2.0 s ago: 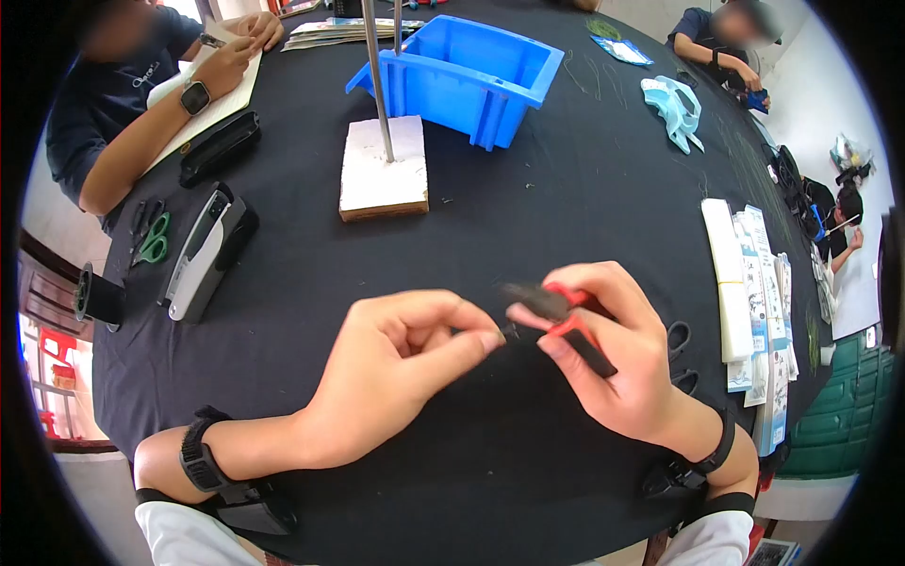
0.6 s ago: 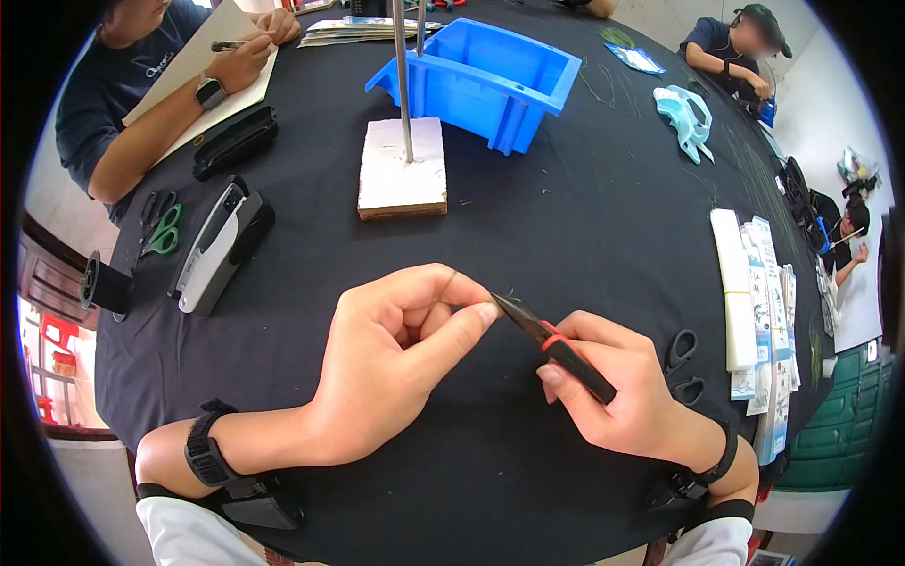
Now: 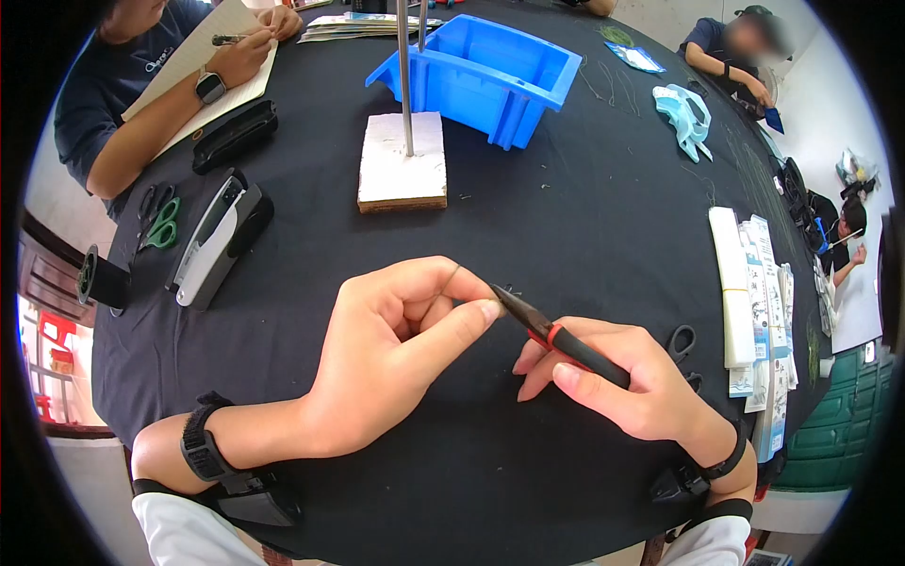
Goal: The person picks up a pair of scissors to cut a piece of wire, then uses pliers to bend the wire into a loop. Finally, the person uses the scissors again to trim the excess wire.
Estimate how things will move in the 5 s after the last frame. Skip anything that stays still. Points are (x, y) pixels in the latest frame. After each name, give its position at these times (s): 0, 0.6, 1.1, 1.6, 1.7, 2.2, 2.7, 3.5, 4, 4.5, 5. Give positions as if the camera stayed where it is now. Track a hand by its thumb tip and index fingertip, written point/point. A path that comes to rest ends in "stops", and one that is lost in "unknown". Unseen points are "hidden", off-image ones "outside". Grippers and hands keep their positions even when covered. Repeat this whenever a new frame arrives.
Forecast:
red-handled needle-nose pliers: (552, 333) (554, 333) (551, 336) (553, 328) (552, 331) (545, 347) (545, 353) (546, 343) (547, 339) stops
left hand: (483, 306)/(484, 310) (484, 307)/(485, 312) (483, 307)/(485, 312) (477, 306)/(477, 305) (474, 308)/(475, 304) (470, 313)/(486, 307) (469, 316)/(487, 313) (459, 338)/(484, 307) (473, 312)/(473, 306) (480, 297)/(482, 309) (482, 301)/(481, 315)
right hand: (553, 373)/(535, 381) (557, 370)/(548, 398) (552, 373)/(555, 404) (556, 372)/(542, 390) (557, 375)/(536, 390) (543, 394)/(527, 393) (541, 402)/(543, 412) (543, 392)/(537, 404) (551, 384)/(531, 396) (558, 379)/(527, 386) (557, 380)/(540, 391)

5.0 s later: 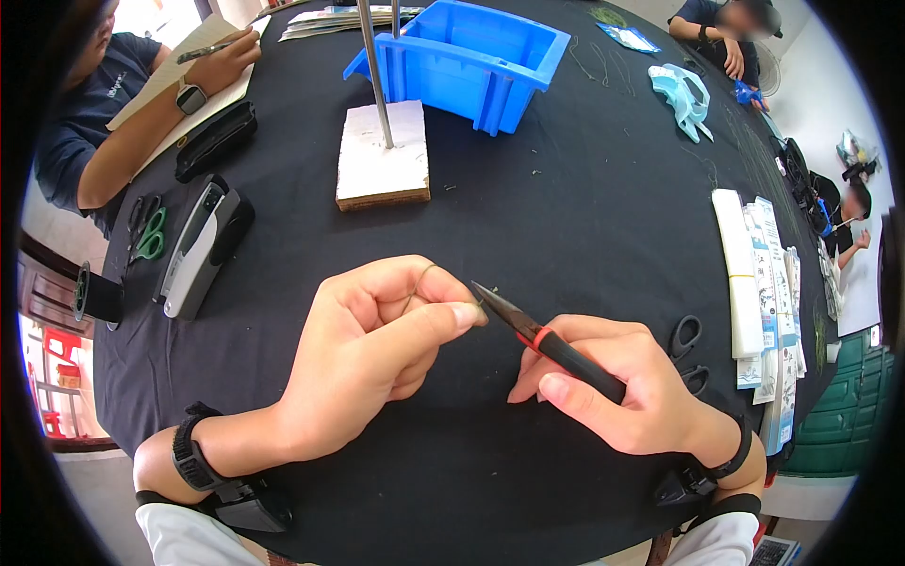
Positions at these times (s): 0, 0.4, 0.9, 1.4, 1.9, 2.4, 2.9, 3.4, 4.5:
red-handled needle-nose pliers: (539, 337) (537, 339) (538, 339) (563, 311) (553, 318) (550, 319) (558, 323) (559, 308) (555, 320)
left hand: (462, 303)/(463, 318) (463, 307)/(462, 319) (465, 309)/(466, 319) (455, 296)/(463, 309) (465, 312)/(470, 327) (466, 316)/(470, 328) (464, 314)/(471, 325) (462, 302)/(471, 317) (472, 311)/(479, 327)
right hand: (548, 386)/(532, 396) (547, 388)/(530, 397) (550, 385)/(537, 396) (551, 362)/(544, 336) (546, 360)/(548, 329) (548, 364)/(546, 333) (546, 366)/(557, 340) (547, 355)/(550, 323) (548, 354)/(562, 291)

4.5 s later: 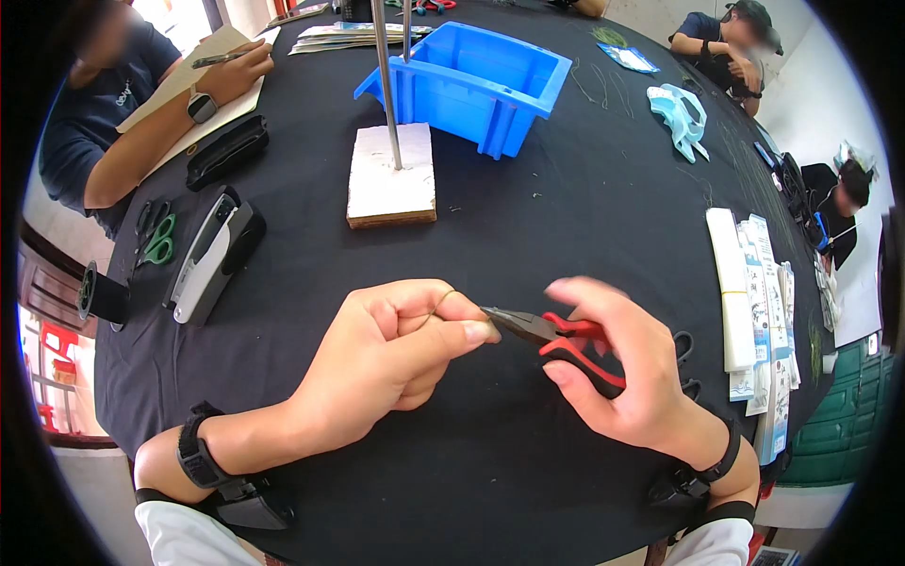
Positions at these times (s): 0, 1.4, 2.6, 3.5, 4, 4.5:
red-handled needle-nose pliers: (553, 335) (557, 325) (525, 344) stops
thin green wire with small hook: (489, 318) (483, 298) (535, 401) stops
left hand: (477, 326)/(483, 340) (466, 304)/(472, 305) (509, 406)/(530, 388) (505, 404)/(521, 392) (501, 402)/(517, 393) (499, 400)/(519, 389)
right hand: (545, 367)/(559, 308) (552, 348)/(578, 313) (551, 411)/(554, 406) (551, 417)/(550, 414) stops

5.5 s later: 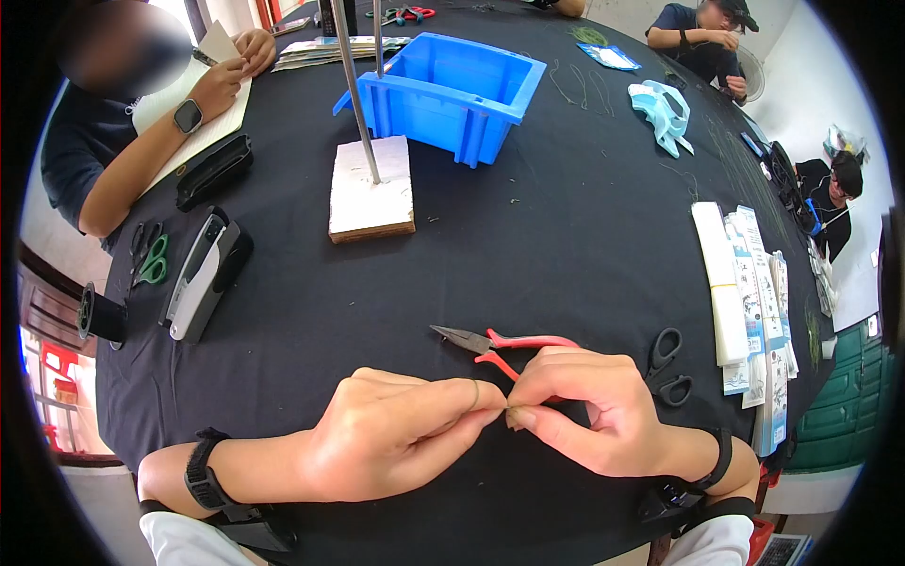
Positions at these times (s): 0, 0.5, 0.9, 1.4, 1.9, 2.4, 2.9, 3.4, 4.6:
red-handled needle-nose pliers: (499, 350) (499, 350) (499, 350) (499, 350) (500, 354) (551, 323) (532, 329) (527, 333) (526, 339)
thin green wire with small hook: (506, 408) (507, 402) (509, 409) (508, 415) (476, 361) (445, 312) (456, 322) (455, 324) (459, 329)
left hand: (478, 415)/(495, 397) (477, 408)/(491, 394) (484, 418)/(491, 400) (489, 423)/(490, 411) (462, 364)/(472, 375) (425, 320)/(448, 336) (432, 329)/(450, 339) (432, 329)/(450, 339) (438, 335)/(455, 344)
right hand: (524, 418)/(519, 415) (527, 414)/(523, 414) (528, 418)/(517, 425) (526, 426)/(522, 427) (524, 390)/(536, 347) (534, 357)/(542, 335) (530, 363)/(540, 331) (526, 366)/(543, 343) (522, 367)/(538, 344)

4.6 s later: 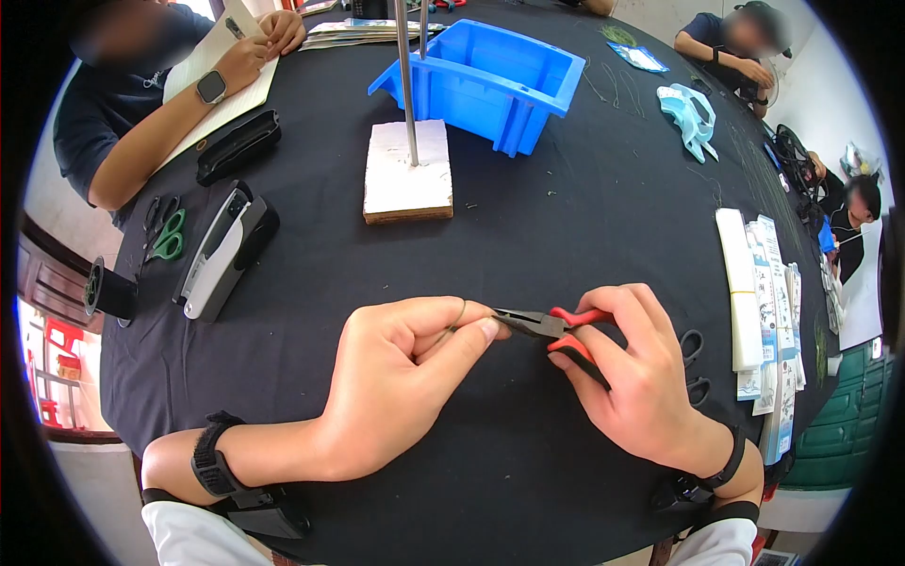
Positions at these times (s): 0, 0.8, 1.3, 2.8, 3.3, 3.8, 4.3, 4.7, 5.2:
red-handled needle-nose pliers: (566, 331) (567, 340) (568, 335) (575, 327) (590, 295) (560, 325) stops
thin green wire with small hook: (499, 318) (509, 329) (513, 331) (523, 342) (529, 381) (541, 408) (540, 393) (545, 401) (537, 382)
left hand: (483, 323)/(496, 333) (492, 342)/(496, 344) (497, 350)/(499, 348) (534, 398)/(510, 428) (531, 384)/(521, 414) (536, 390)/(549, 395) (528, 388)/(536, 365) (535, 400)/(539, 387) (519, 383)/(514, 369)
right hand: (557, 360)/(575, 338) (554, 359)/(572, 329) (559, 354)/(575, 328) (563, 347)/(581, 322) (581, 318)/(593, 291) (543, 427)/(525, 395) (542, 417)/(509, 398) (539, 413)/(506, 402) (546, 393)/(542, 390)

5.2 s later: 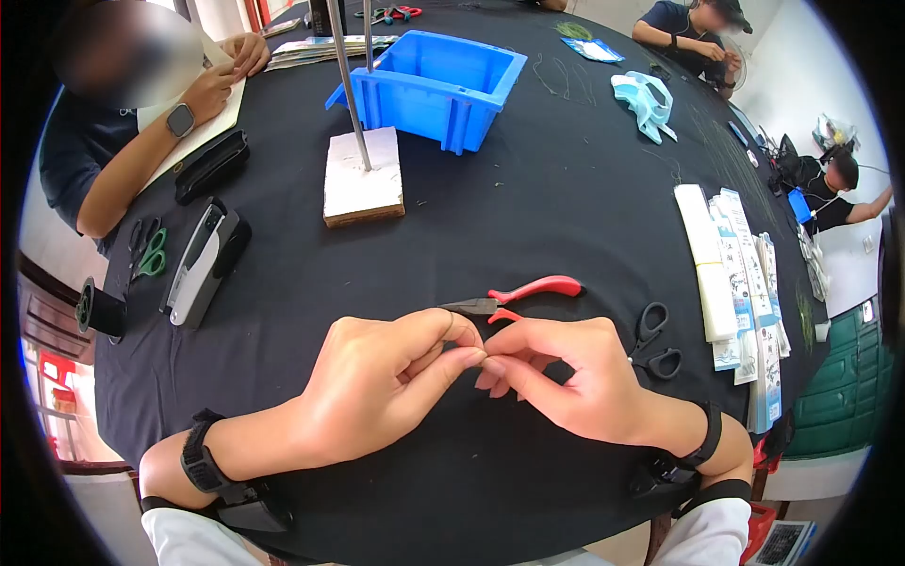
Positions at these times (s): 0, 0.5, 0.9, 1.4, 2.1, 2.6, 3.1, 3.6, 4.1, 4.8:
black scissors: (648, 351) (648, 351) (648, 351) (648, 351) (648, 351) (653, 353) (613, 353) (509, 342) (498, 359) (477, 370)
thin green wire with small hook: (484, 355) (489, 352) (488, 355) (493, 354) (481, 347) (449, 313) (427, 324) (412, 315) (402, 309) (397, 303)
left hand: (466, 357)/(461, 345) (470, 355)/(461, 348) (468, 358)/(462, 350) (475, 359)/(473, 349) (468, 347)/(460, 346) (432, 316)/(428, 321) (409, 324)/(406, 328) (395, 318)/(396, 321) (388, 312)/(389, 318) (383, 308)/(385, 312)
right hand: (493, 365)/(489, 363) (499, 363)/(494, 367) (503, 365)/(505, 358) (507, 358)/(498, 363) (602, 328)/(601, 322) (676, 367)/(674, 336) (631, 388)/(615, 350) (524, 391)/(527, 351) (519, 405)/(539, 367) (531, 340)/(544, 318)

